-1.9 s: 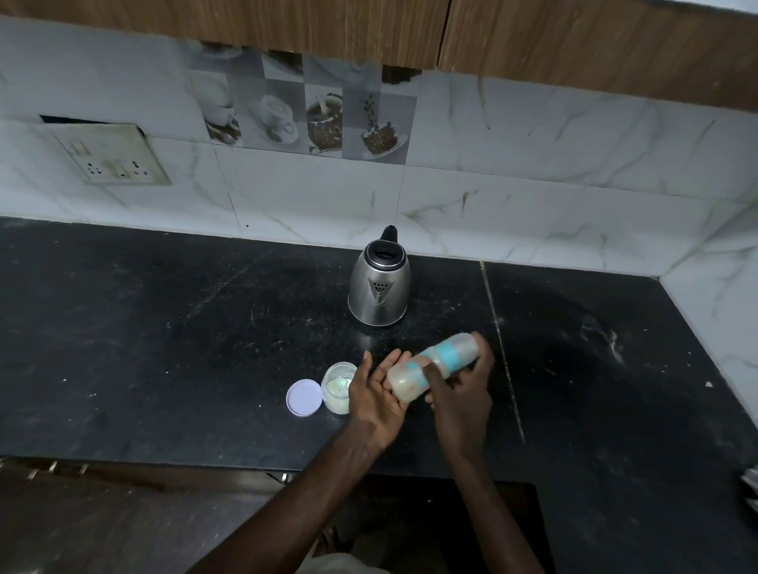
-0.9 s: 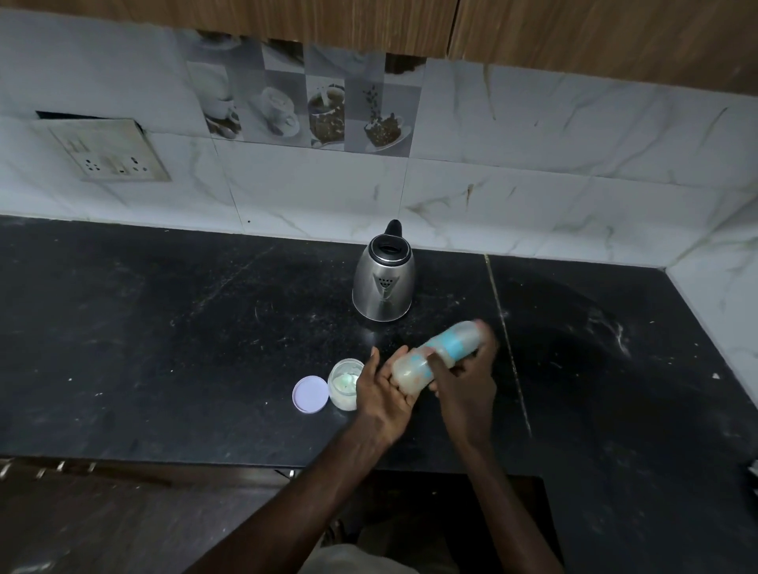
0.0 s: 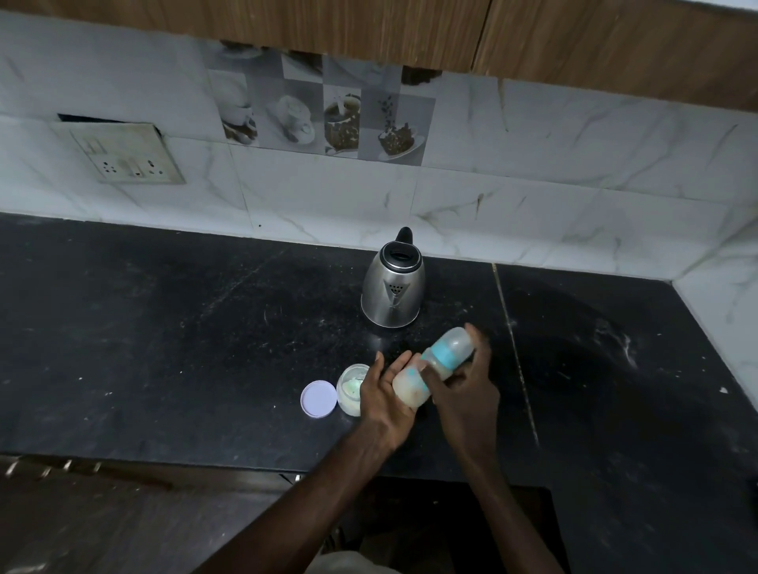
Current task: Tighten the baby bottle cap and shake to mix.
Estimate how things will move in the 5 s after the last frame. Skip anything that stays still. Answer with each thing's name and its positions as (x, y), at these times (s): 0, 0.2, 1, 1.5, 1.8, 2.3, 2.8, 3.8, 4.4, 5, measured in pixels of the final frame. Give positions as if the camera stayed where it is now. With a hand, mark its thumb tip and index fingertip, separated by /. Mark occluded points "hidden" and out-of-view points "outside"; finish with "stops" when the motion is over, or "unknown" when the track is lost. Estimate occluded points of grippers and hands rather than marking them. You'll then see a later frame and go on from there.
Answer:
baby bottle with blue collar: (432, 367) (423, 373) (473, 326) (429, 346) (425, 356) (485, 345) (421, 379) (519, 339) (441, 349) (424, 364)
left hand: (387, 355)/(414, 360) (388, 356)/(415, 361) (382, 346)/(409, 347) (389, 343)/(418, 347) (383, 339)/(411, 341) (383, 343)/(410, 343) (383, 352)/(410, 354) (379, 350)/(408, 346) (385, 343)/(414, 342) (385, 344)/(415, 344)
right hand: (425, 362)/(474, 326) (413, 369)/(459, 329) (442, 341)/(516, 300) (414, 362)/(463, 303) (410, 372)/(457, 314) (467, 349)/(534, 326) (413, 380)/(452, 336) (505, 336)/(563, 332) (435, 349)/(490, 306) (419, 361)/(461, 320)

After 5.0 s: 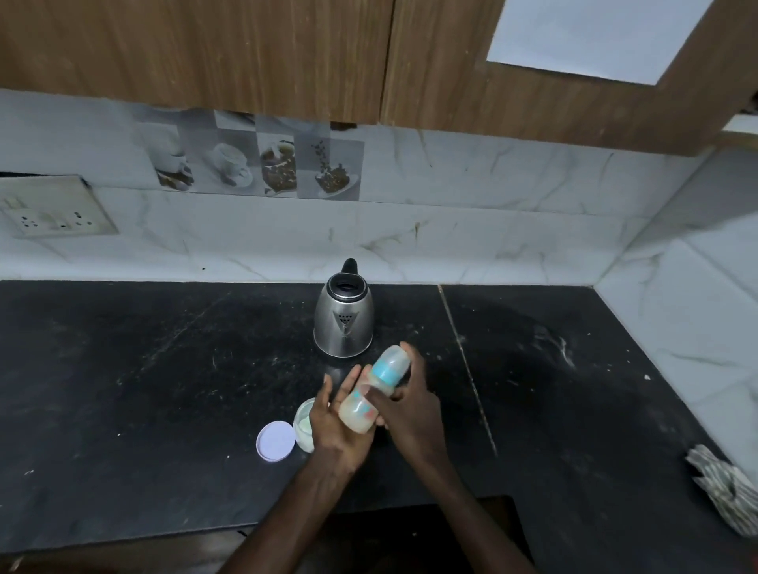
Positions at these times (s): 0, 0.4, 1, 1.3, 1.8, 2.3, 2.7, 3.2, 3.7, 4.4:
baby bottle with blue collar: (374, 388) (396, 363) (380, 381) (372, 379) (379, 381) (371, 387) (381, 378) (380, 382) (387, 396) (392, 391)
left hand: (336, 374)/(366, 370) (334, 375)/(363, 372) (337, 372)/(366, 370) (340, 372)/(367, 370) (337, 372)/(366, 369) (329, 373)/(360, 371) (320, 378)/(352, 374) (330, 383)/(359, 381) stops
right hand: (366, 385)/(403, 341) (386, 360)/(432, 325) (370, 387)/(408, 333) (364, 389)/(400, 328) (369, 391)/(409, 336) (363, 399)/(398, 341) (367, 397)/(406, 341) (369, 393)/(409, 339) (381, 400)/(422, 349) (385, 394)/(428, 348)

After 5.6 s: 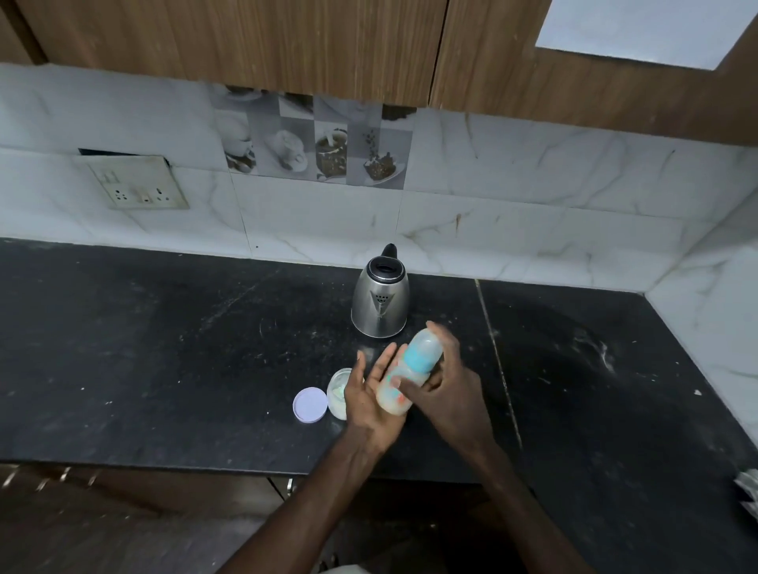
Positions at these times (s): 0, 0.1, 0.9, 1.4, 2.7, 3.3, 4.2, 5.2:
baby bottle with blue collar: (409, 372) (433, 346) (417, 372) (453, 343) (402, 375) (405, 385) (430, 363) (429, 367)
right hand: (399, 380)/(433, 320) (419, 355)/(466, 305) (412, 371)/(457, 325) (433, 339)/(490, 313) (398, 396)/(422, 332) (391, 407)/(426, 337) (408, 371)/(465, 323) (413, 372)/(467, 329)

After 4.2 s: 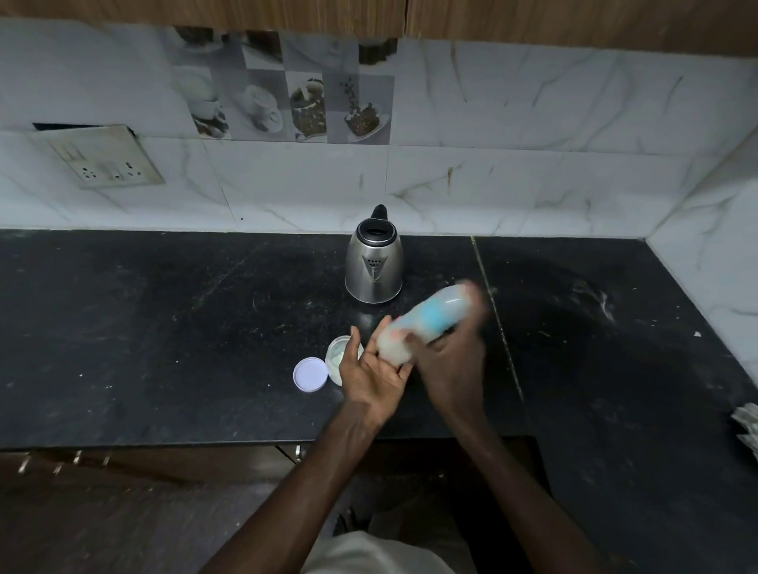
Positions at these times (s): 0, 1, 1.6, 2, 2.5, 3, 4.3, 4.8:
baby bottle with blue collar: (424, 324) (424, 328) (455, 313) (410, 339) (396, 343) (424, 313) (389, 349) (452, 312)
right hand: (403, 334)/(459, 280) (407, 335)/(461, 287) (435, 318)/(496, 285) (402, 342)/(450, 294) (394, 350)/(417, 301) (420, 331)/(440, 262) (380, 349)/(404, 292) (436, 318)/(489, 283)

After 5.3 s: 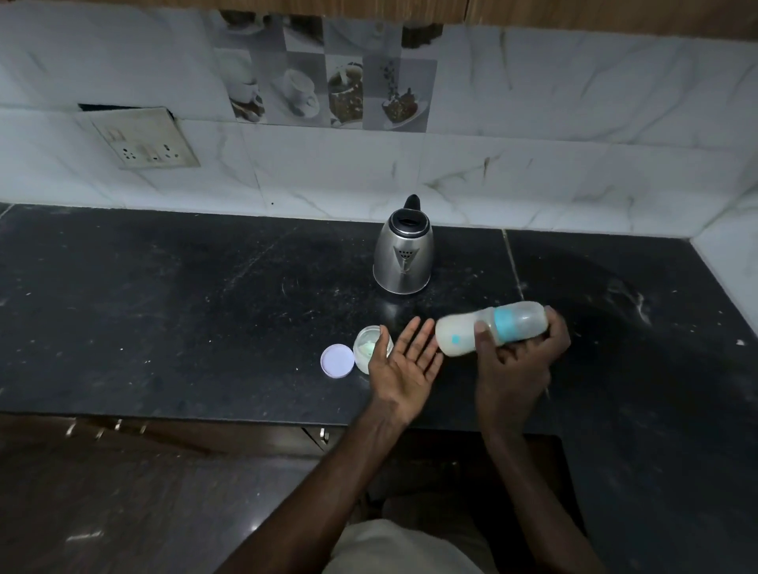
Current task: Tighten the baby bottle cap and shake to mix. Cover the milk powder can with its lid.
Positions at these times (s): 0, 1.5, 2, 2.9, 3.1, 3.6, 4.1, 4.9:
baby bottle with blue collar: (491, 328) (451, 335) (441, 327) stops
round lavender lid: (338, 361) (338, 361) (338, 361) (338, 361) (338, 361) (338, 351) (374, 317) (370, 345)
left hand: (392, 328)/(422, 328) (440, 357)/(429, 342) (432, 353)/(433, 351) (386, 356)/(384, 329) (352, 362)/(335, 321) (348, 362)/(332, 337) (393, 324)/(366, 319) (383, 364)/(357, 335)
right hand: (466, 334)/(524, 310) (440, 366)/(450, 322) (427, 355)/(439, 326) (431, 366)/(444, 330) (447, 367)/(455, 333) (459, 334)/(465, 307) (394, 316)/(390, 294) (377, 357)/(358, 324)

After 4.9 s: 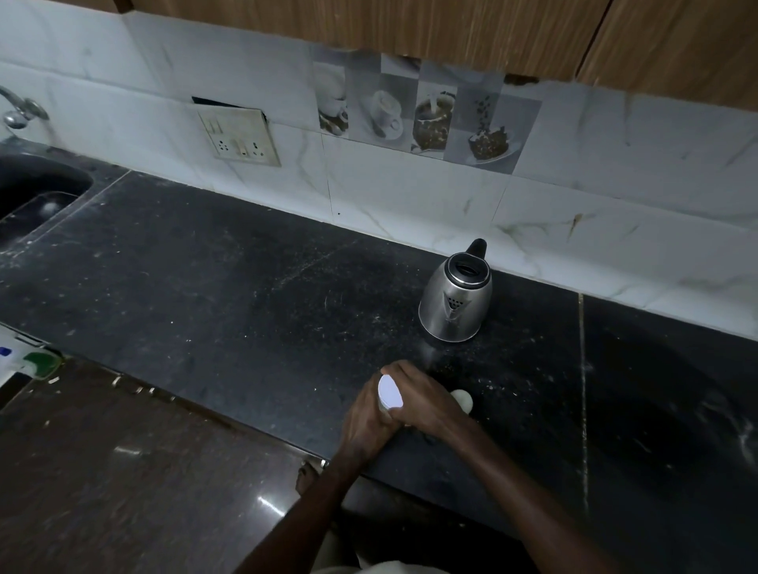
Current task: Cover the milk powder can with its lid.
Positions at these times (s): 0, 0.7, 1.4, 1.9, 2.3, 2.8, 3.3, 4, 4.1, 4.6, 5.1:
left hand: (400, 415)/(381, 374) (410, 414)/(386, 378) (410, 417)/(390, 379) (413, 417)/(387, 374) (413, 420)/(389, 379) (414, 419)/(387, 374) (417, 413)/(386, 373) (415, 417)/(388, 375) (413, 415)/(385, 375) (410, 414)/(388, 378) (414, 398)/(393, 372)
right hand: (394, 409)/(384, 366) (383, 405)/(396, 373) (377, 396)/(404, 367) (398, 408)/(386, 370) (405, 408)/(377, 378) (396, 401)/(394, 373) (395, 388)/(387, 367) (390, 389)/(406, 364) (391, 403)/(397, 368) (390, 401)/(397, 374) (394, 394)/(410, 367)

